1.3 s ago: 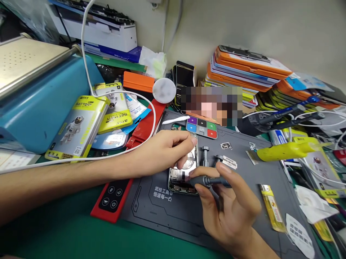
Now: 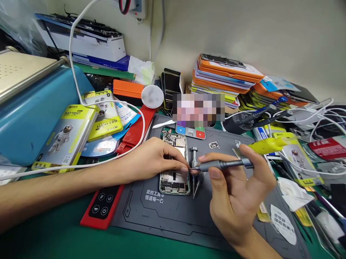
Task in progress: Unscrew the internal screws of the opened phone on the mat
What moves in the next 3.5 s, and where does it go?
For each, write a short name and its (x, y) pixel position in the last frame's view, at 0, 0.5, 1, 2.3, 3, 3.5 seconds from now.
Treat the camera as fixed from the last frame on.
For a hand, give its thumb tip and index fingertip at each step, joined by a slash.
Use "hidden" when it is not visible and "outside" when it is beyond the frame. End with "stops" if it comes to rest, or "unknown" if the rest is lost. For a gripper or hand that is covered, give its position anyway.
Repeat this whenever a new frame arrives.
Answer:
grey precision screwdriver: (222, 165) (198, 180) (196, 181) (219, 169) (233, 178) (215, 181)
left hand: (189, 168)/(189, 172) (189, 151)/(178, 161) (186, 149)/(170, 162) (190, 169)/(189, 173) (189, 151)/(180, 160) (191, 165)/(178, 173)
right hand: (213, 170)/(225, 149) (194, 187)/(206, 163) (193, 190)/(206, 166) (211, 174)/(224, 153) (223, 178)/(242, 160) (217, 200)/(208, 152)

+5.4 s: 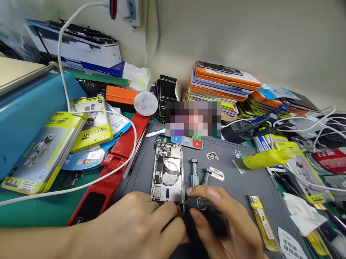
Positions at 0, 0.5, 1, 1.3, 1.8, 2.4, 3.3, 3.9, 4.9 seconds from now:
grey precision screwdriver: (200, 204) (226, 192) (219, 218) (239, 200) (241, 193) (241, 192) (234, 199) (232, 196) (227, 192)
left hand: (178, 235)/(175, 224) (181, 226)/(177, 223) (183, 223)/(177, 222) (183, 229)/(175, 226) (190, 219)/(182, 227) (193, 201)/(190, 203) (193, 209)/(183, 212) (197, 208)/(188, 211) (196, 212)/(186, 215)
right hand: (201, 212)/(206, 179) (225, 203)/(236, 159) (223, 222)/(219, 168) (236, 205)/(247, 160) (249, 198)/(240, 152) (239, 202)/(264, 154) (237, 204)/(238, 157) (234, 201)/(230, 157) (250, 196)/(211, 162)

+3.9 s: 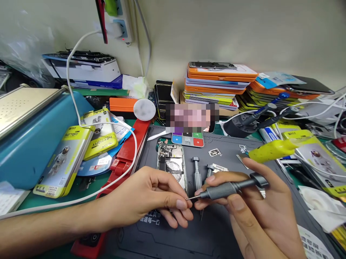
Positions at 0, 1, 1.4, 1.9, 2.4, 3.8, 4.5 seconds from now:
grey precision screwdriver: (229, 189) (226, 186) (223, 185) (217, 183) (217, 183) (211, 201) (203, 203)
left hand: (195, 203)/(188, 207) (193, 206)/(186, 210) (208, 188)/(198, 194) (193, 208)/(189, 211) (194, 212)/(188, 218) (170, 245)/(180, 227) (167, 244)/(179, 231)
right hand: (232, 195)/(224, 151) (245, 188)/(212, 159) (255, 179)/(211, 159) (222, 179)/(205, 147) (226, 178)/(212, 148) (204, 205)/(222, 184) (196, 226)/(204, 163)

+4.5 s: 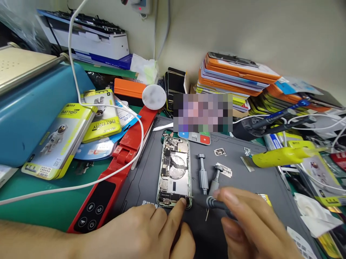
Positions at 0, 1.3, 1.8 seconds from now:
grey precision screwdriver: (217, 204) (201, 206) (258, 208)
left hand: (171, 239)/(181, 226) (188, 209)/(180, 213) (188, 212)/(178, 207)
right hand: (213, 229)/(217, 162) (210, 215)/(203, 189) (226, 223)/(219, 157)

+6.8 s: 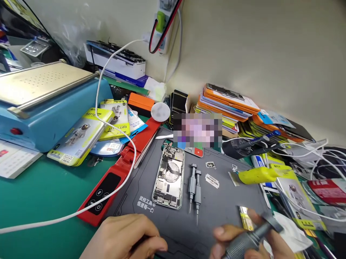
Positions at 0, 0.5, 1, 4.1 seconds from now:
grey precision screwdriver: hidden (199, 221) (195, 222) (214, 215)

